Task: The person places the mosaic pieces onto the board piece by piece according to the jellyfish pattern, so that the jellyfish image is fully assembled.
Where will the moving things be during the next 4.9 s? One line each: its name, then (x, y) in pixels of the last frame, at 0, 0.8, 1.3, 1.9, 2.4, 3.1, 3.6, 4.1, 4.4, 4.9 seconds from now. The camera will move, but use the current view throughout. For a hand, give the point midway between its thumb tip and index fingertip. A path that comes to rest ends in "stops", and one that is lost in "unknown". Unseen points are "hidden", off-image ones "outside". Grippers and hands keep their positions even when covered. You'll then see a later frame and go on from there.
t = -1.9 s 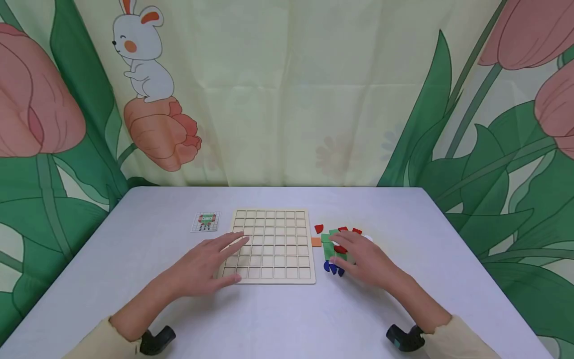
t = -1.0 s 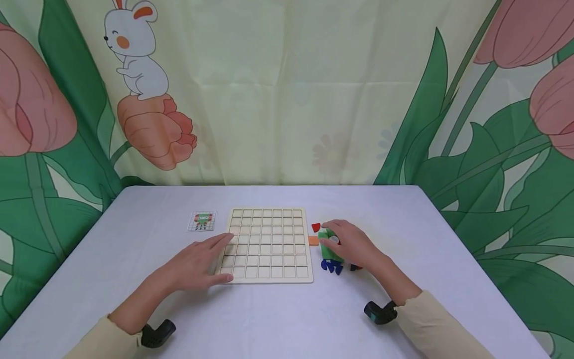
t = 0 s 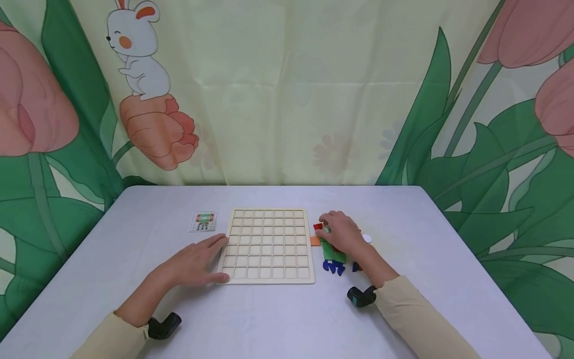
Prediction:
red quarter-circle tile: (317, 226) (317, 226) (318, 227) (301, 223) (292, 222) stops
right hand: (320, 229) (318, 227) (318, 228) (302, 226) (293, 224) (293, 224) (300, 222) (326, 227) (340, 234) (337, 234)

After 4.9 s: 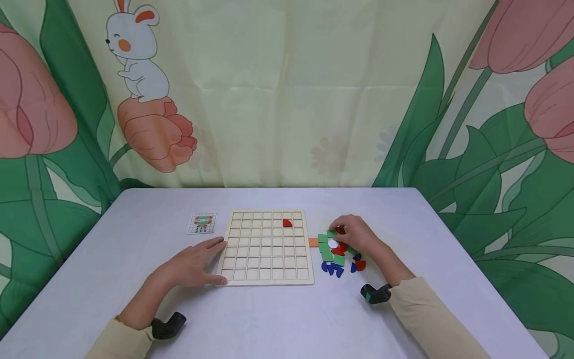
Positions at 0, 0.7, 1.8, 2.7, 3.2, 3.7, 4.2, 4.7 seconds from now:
green square tile: (332, 233) (316, 227) (289, 223) (277, 222) stops
right hand: (334, 235) (319, 228) (292, 225) (281, 223) (284, 221) (305, 222) (322, 234) (322, 238)

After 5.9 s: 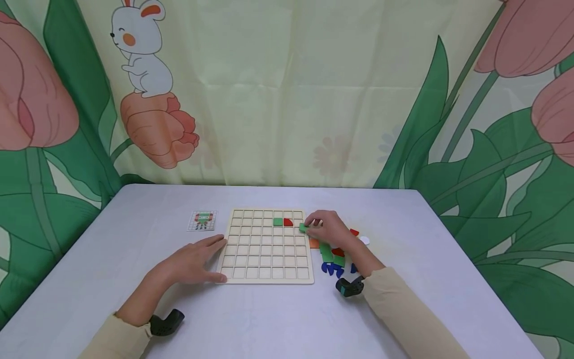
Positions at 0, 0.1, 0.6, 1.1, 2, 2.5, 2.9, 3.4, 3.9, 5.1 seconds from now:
green square tile: (303, 228) (299, 226) (286, 223) (276, 222) (267, 222) stops
right hand: (307, 229) (303, 228) (290, 224) (281, 222) (271, 224) (282, 223) (297, 224) (328, 230) (349, 240) (345, 237)

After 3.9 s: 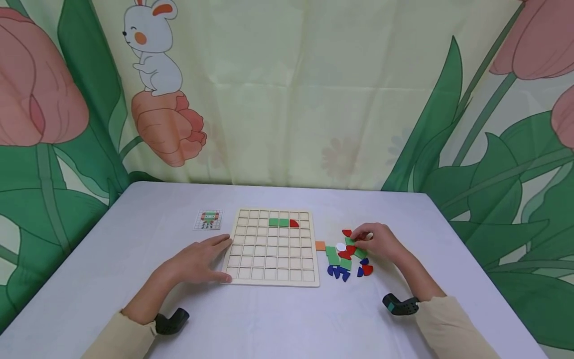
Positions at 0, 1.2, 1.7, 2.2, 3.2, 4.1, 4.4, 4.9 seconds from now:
green square tile: (350, 241) (349, 240) (331, 234) (312, 230) (292, 226) (276, 223) (269, 221) (262, 222)
right hand: (356, 243) (352, 240) (335, 236) (315, 232) (296, 227) (281, 225) (275, 224) (267, 223)

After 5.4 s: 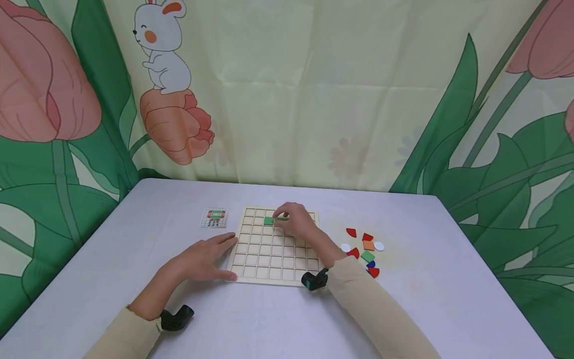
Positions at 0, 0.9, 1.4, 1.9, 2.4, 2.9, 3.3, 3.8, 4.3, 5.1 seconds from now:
red quarter-circle tile: (352, 232) (352, 232) (352, 232) (351, 233) (345, 232) (330, 228) (312, 225) (298, 223) (289, 223) (266, 219)
right hand: (275, 222) (319, 227) (347, 232) (354, 233) (348, 233) (333, 230) (316, 228) (302, 225) (293, 224) (271, 221)

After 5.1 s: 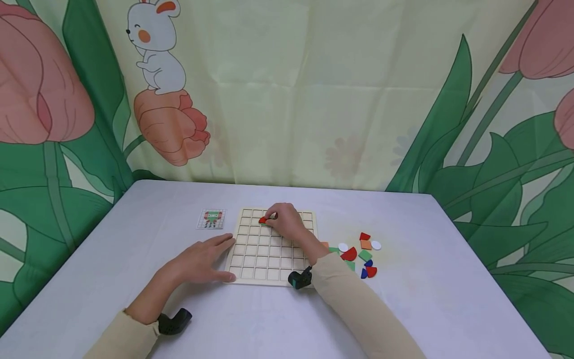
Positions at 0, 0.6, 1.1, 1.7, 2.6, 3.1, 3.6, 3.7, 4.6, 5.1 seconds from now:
orange square tile: (326, 244) (326, 244) (326, 244) (326, 244) (326, 244) (324, 247) (325, 243) (323, 241) (299, 234) (297, 233)
right hand: (268, 222) (260, 223) (264, 224) (282, 226) (323, 236) (325, 248) (326, 246) (324, 244) (302, 237) (301, 236)

